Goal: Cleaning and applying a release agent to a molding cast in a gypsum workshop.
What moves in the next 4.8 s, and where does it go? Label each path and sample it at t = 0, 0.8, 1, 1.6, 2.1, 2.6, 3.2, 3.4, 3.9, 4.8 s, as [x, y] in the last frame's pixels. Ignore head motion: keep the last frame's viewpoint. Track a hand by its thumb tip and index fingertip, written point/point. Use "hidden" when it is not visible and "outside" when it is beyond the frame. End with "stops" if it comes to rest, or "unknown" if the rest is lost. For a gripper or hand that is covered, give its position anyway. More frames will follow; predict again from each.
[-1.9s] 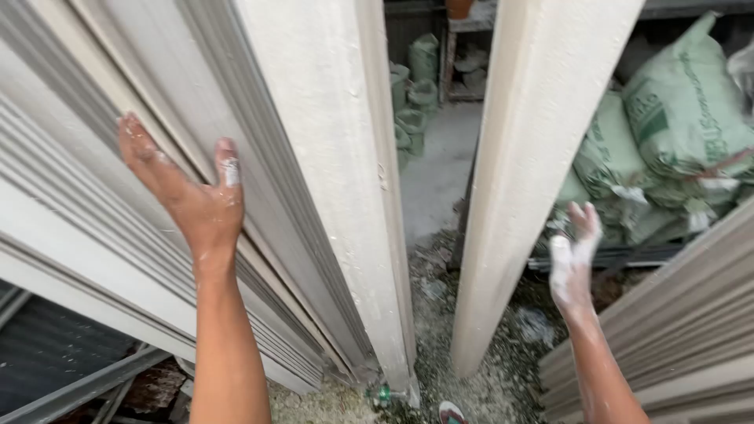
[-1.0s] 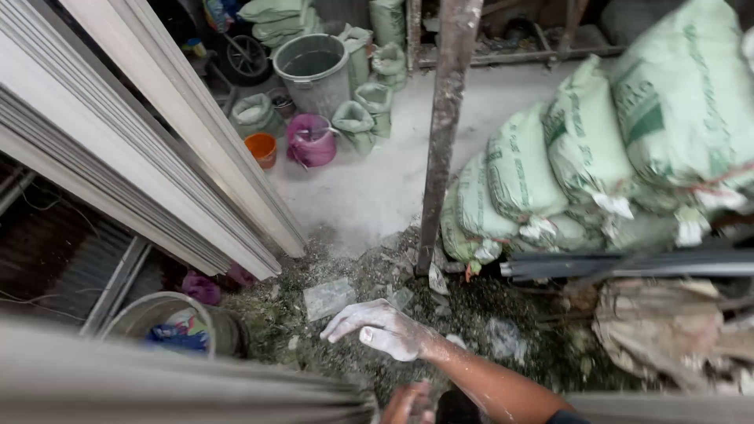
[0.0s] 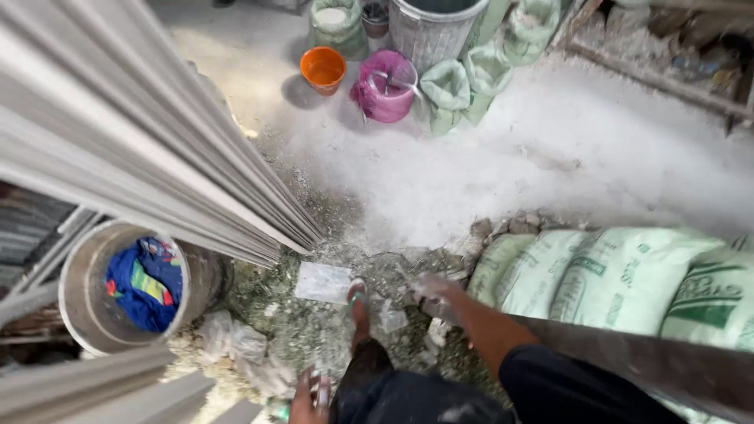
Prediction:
left hand: [325, 381]/[312, 366] [472, 116]/[482, 108] [519, 92]/[525, 85] outside outside outside outside outside outside outside
right hand: [413, 290]/[414, 288] [548, 198]/[548, 199] [563, 163]/[562, 164] [684, 15]/[664, 23] outside outside outside outside outside outside

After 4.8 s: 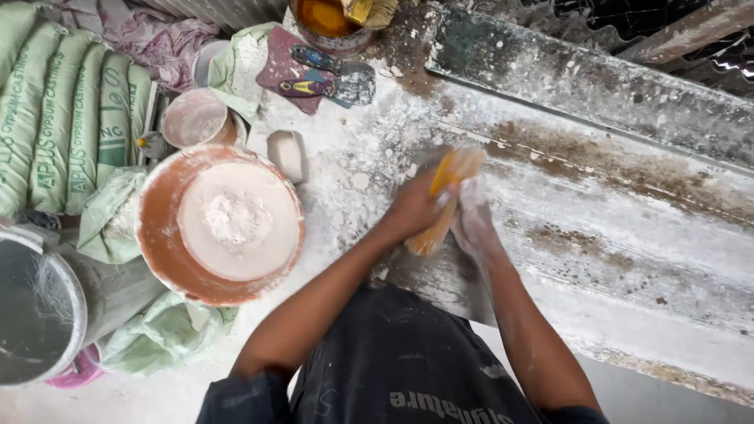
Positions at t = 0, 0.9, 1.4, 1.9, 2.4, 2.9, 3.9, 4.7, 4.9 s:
orange plastic scraper: [445, 198] [446, 218] [336, 210] [348, 188] [376, 146] [428, 143] [381, 203] [359, 254] [395, 274]
left hand: [453, 188]/[449, 160] [443, 212]/[428, 184] [318, 193]/[295, 176] [340, 172]/[325, 159] [372, 126]/[367, 104] [452, 129]/[455, 108] [401, 196]/[400, 174] [369, 245]/[364, 225] [410, 274]/[403, 257]
right hand: [467, 184]/[453, 175] [482, 267]/[489, 247] [476, 266]/[481, 245] [505, 255]/[515, 240] [505, 254]/[516, 235] [512, 268]/[528, 248] [565, 289]/[590, 281] [586, 306]/[604, 294] [585, 311]/[604, 297]

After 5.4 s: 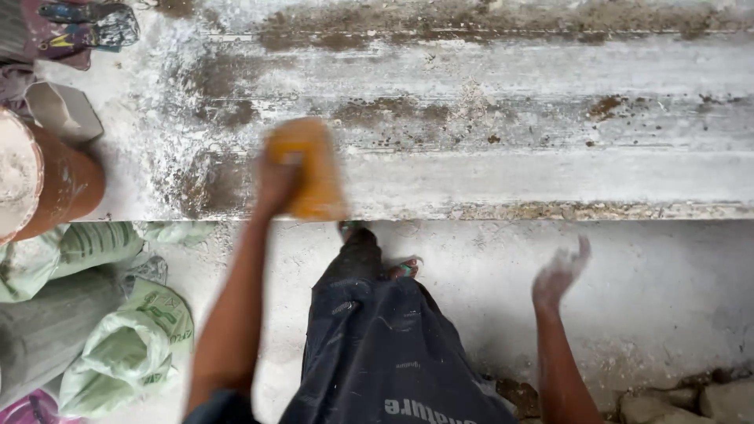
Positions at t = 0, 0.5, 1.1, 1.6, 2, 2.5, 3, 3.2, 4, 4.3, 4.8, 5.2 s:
orange plastic scraper: [307, 170] [461, 162] [407, 71] [403, 99] [510, 172] [431, 189] [596, 211] [623, 198] [616, 217] [659, 222] [535, 199] [682, 154]
left hand: [297, 158]/[284, 143] [443, 143]/[437, 119] [402, 49]/[395, 32] [400, 90]/[398, 79] [510, 160]/[505, 138] [422, 187]/[417, 188] [597, 193]/[587, 168] [629, 183]/[621, 153] [622, 204]/[594, 187] [660, 214]/[634, 195] [560, 178]/[509, 171] [675, 142]/[660, 122]
right hand: [559, 248]/[577, 236] [534, 183]/[542, 173] [548, 165]/[572, 150] [624, 188]/[638, 178] [632, 212]/[642, 194] [707, 239]/[721, 229] [671, 239]/[636, 238] [677, 254]/[640, 248] [748, 251]/[701, 256] [743, 247]/[707, 271] outside [729, 197]/[742, 177]

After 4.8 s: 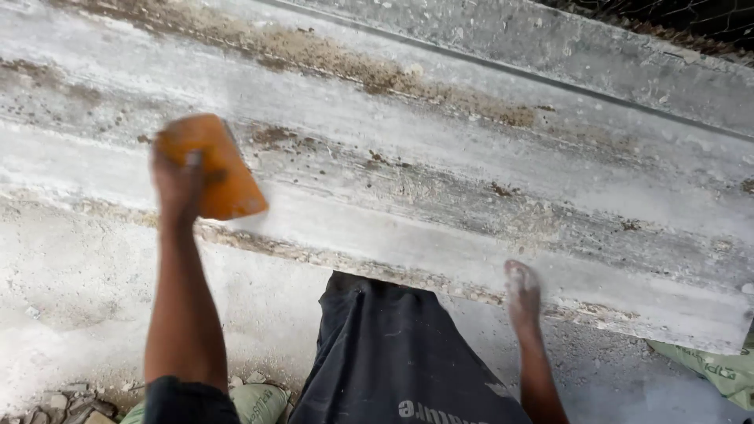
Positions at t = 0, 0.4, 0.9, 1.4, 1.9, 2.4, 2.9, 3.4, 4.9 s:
orange plastic scraper: [213, 168] [432, 180] [350, 113] [417, 141] [643, 244] [390, 254] [521, 280] [615, 310] [704, 292]
left hand: [226, 149]/[209, 132] [426, 165]/[426, 142] [351, 102]/[347, 81] [451, 174]/[452, 145] [625, 249]/[624, 230] [397, 243]/[384, 216] [520, 275]/[520, 258] [612, 298]/[617, 269] [708, 276]/[707, 252]
right hand: [510, 273]/[507, 263] [483, 243]/[498, 227] [500, 253]/[530, 245] [602, 271]/[624, 259] [610, 289]/[632, 278] [629, 333]/[648, 331] [639, 352]/[618, 341] [679, 372]/[662, 360] [697, 319]/[681, 302]

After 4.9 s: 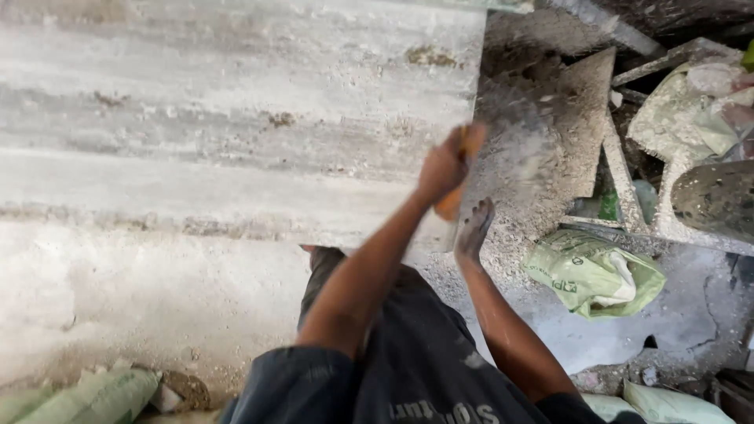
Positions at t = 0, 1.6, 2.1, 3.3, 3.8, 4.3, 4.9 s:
orange plastic scraper: [459, 172] [401, 194] [252, 337] outside outside outside outside
left hand: [457, 152]/[453, 126] [401, 175]/[394, 151] [216, 333]/[216, 308] outside outside outside outside
right hand: [486, 210]/[486, 198] [499, 204]/[513, 190] [309, 239]/[299, 247] outside outside outside outside

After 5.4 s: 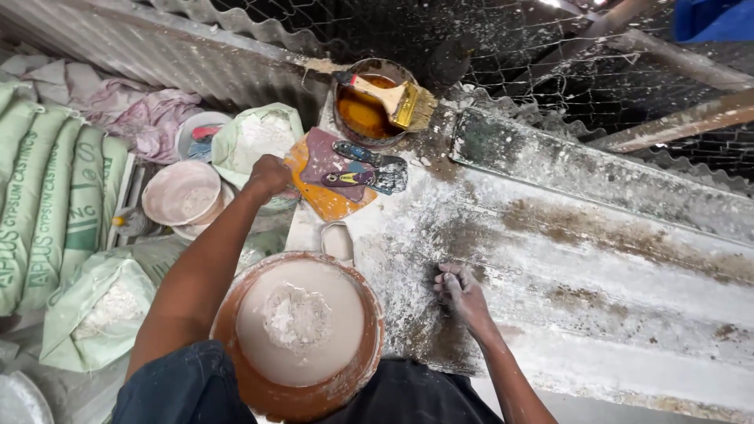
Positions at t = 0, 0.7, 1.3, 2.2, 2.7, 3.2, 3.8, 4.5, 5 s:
orange plastic scraper: [328, 194] [316, 181] stops
long green cornice mold with plaster-stained back: [607, 177] [607, 177] [700, 215] [654, 276] [623, 347] [602, 372] [635, 404] [644, 412] [641, 408]
left hand: [295, 166]/[292, 172] [458, 191]/[466, 175] [563, 168]/[570, 134] [502, 273]/[504, 271] [459, 342]/[455, 341] [510, 386]/[512, 384] [543, 400]/[568, 381] outside/[568, 388] [539, 213]/[548, 191]
right hand: [450, 275]/[442, 268] [513, 300]/[498, 305] [631, 353]/[613, 341] [685, 290]/[666, 297] [649, 370]/[634, 359] [656, 401]/[648, 390] outside outside [661, 337]/[657, 333]

